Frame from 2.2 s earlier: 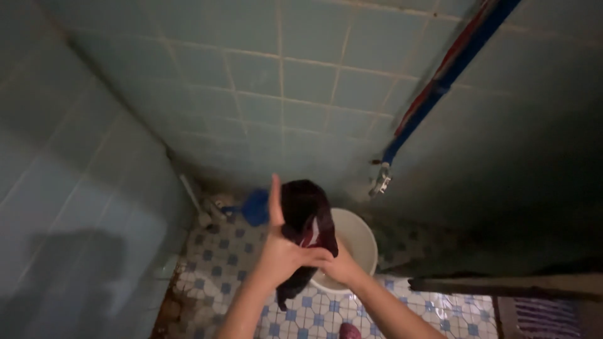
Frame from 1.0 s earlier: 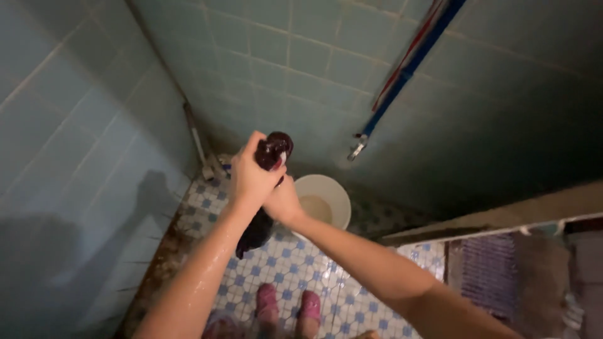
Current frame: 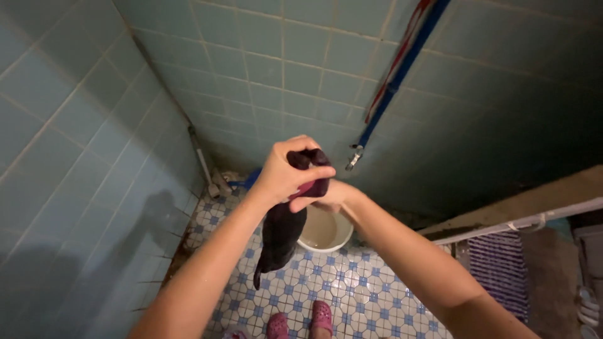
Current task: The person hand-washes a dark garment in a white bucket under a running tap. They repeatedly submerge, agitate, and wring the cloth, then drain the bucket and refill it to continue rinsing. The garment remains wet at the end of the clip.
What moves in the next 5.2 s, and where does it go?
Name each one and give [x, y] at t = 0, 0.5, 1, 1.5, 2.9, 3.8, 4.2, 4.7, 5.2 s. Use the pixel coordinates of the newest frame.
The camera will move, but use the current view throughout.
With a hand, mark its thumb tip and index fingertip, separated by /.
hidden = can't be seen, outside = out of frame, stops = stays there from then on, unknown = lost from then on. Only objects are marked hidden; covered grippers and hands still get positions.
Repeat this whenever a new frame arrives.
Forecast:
dark wet garment: [291, 202] [288, 213] [289, 229] [298, 203] [285, 201] [272, 191] [273, 183] [267, 181] [274, 182]
left hand: [330, 172]/[318, 161] [311, 167]/[305, 156] [304, 158]/[294, 154] [302, 210]/[260, 129] [312, 217]/[298, 212] [303, 210]/[311, 199] [301, 194]/[284, 185] [298, 187]/[286, 181] [293, 197]/[294, 172]
right hand: [297, 211]/[279, 189] [272, 202]/[271, 178] [281, 214]/[282, 171] [284, 216]/[288, 175] [275, 195]/[289, 177] [297, 259]/[285, 209] [289, 240]/[290, 223] [297, 243]/[302, 197] [303, 230]/[304, 191]

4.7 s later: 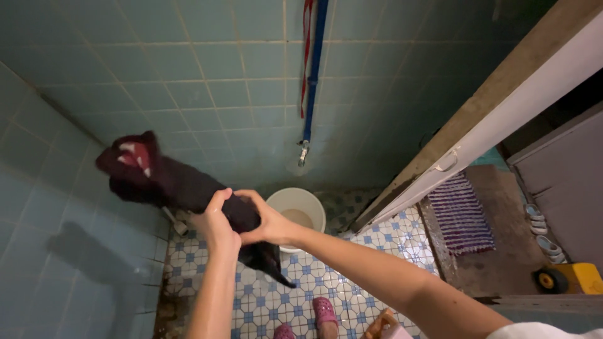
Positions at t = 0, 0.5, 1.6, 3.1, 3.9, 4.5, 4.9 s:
dark wet garment: [193, 193] [201, 192] [201, 202] [198, 221] [182, 226] [192, 222] [167, 239]
left hand: [226, 189]/[214, 188] [219, 199]/[219, 177] [255, 218]/[235, 203] [249, 212]/[239, 193] [228, 208]/[232, 217] [235, 200]/[232, 203] [198, 197]/[201, 200]
right hand: [241, 241]/[236, 198] [244, 227]/[236, 192] [205, 224]/[202, 190] [242, 192]/[220, 204] [232, 194]/[222, 201] [231, 201]/[212, 210] [228, 210]/[225, 215]

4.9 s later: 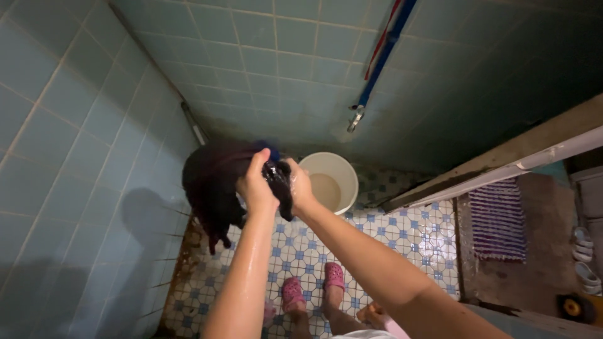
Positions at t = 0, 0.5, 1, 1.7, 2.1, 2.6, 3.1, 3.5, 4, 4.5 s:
dark wet garment: [224, 184] [232, 176] [223, 193] [235, 174] [223, 190] [263, 187] [276, 206] [286, 217] [238, 240] [238, 240]
white plastic bucket: [327, 185] [327, 185] [327, 185] [327, 185] [327, 185] [327, 185] [327, 185] [327, 190] [329, 194] [300, 185]
left hand: [262, 150]/[264, 153] [263, 161]/[265, 161] [256, 160]/[259, 167] [278, 160]/[280, 162] [261, 165]/[261, 165] [293, 200]/[288, 206] [308, 233]/[296, 223] [317, 249]/[305, 240] [334, 258]/[317, 250] [327, 234]/[311, 216]
right hand: [283, 168]/[279, 171] [284, 151]/[266, 166] [294, 166]/[284, 171] [301, 161]/[276, 184] [290, 175]/[278, 181] [303, 193]/[290, 208] [340, 218]/[339, 217] [358, 208]/[365, 211] [361, 205]/[365, 206] [330, 192]/[333, 189]

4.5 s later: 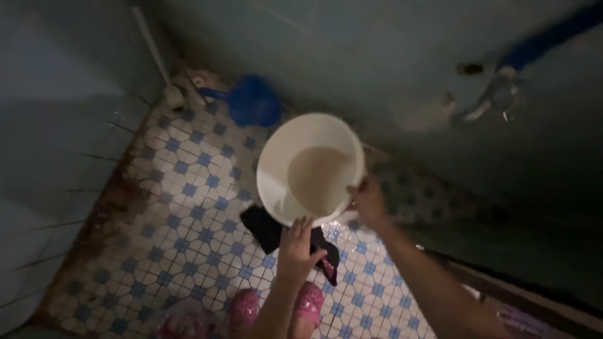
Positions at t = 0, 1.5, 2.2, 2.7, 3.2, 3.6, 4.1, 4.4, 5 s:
white plastic bucket: [311, 170] [176, 210] [165, 195] [151, 186] [144, 172] [147, 169] [183, 165] [202, 163] [278, 162]
left hand: [326, 252]/[310, 217] [193, 226]/[193, 220] [165, 228]/[171, 224] [137, 231]/[152, 241] [123, 225]/[143, 223] [120, 221]/[143, 219] [150, 214]/[166, 214] [218, 208]/[215, 199] [294, 231]/[294, 222]
right hand: [348, 186]/[353, 180] [171, 181]/[184, 178] [121, 190]/[135, 181] [86, 209]/[91, 184] [69, 205]/[71, 177] [69, 200]/[72, 173] [109, 189]/[111, 165] [171, 172]/[196, 150] [331, 196]/[333, 190]

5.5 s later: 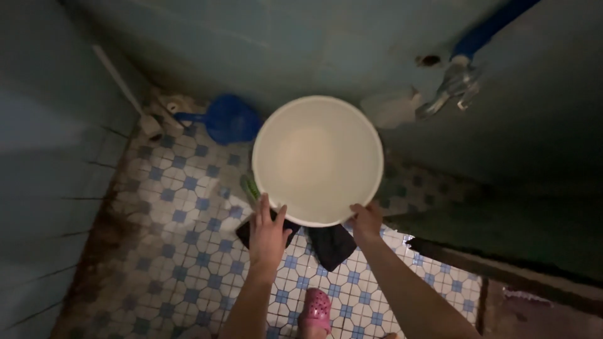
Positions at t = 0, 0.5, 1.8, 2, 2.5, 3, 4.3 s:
white plastic bucket: [318, 161] [333, 171] [355, 172] stops
metal tap handle: [467, 92] [467, 92] [437, 120] [445, 121] [455, 48] stops
left hand: [291, 230]/[283, 203] [301, 227]/[298, 203] [369, 160]/[366, 160] [377, 147]/[377, 142] [380, 142]/[383, 135] [352, 135]/[361, 132] [323, 174]/[328, 167]
right hand: [351, 206]/[356, 198] [350, 217]/[349, 211] [436, 119]/[460, 99] [449, 127]/[468, 96] [433, 135]/[422, 126] [369, 117]/[371, 128] [357, 169]/[349, 165]

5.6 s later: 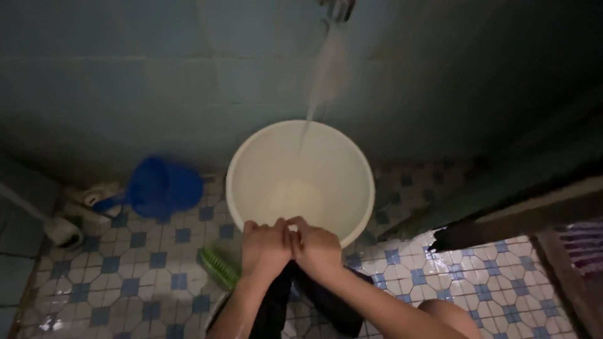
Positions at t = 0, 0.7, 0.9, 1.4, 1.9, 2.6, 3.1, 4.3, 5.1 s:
dark wet garment: [300, 287] [294, 280] [294, 282] [286, 295] [284, 312] [306, 182] [302, 210] [290, 230] [287, 239]
left hand: [286, 234]/[283, 233] [284, 224]/[281, 229] [285, 227]/[283, 230] [285, 227]/[282, 228] [252, 185]/[279, 197] [286, 150]/[280, 133] [282, 190]/[280, 186] [272, 216]/[266, 205] [269, 219]/[261, 200]
right hand: [293, 233]/[293, 228] [300, 270]/[291, 249] [297, 270]/[295, 263] [300, 287]/[294, 275] [311, 275]/[305, 256] [342, 143]/[335, 133] [308, 176]/[301, 176] [295, 207]/[302, 188] [286, 207]/[287, 190]

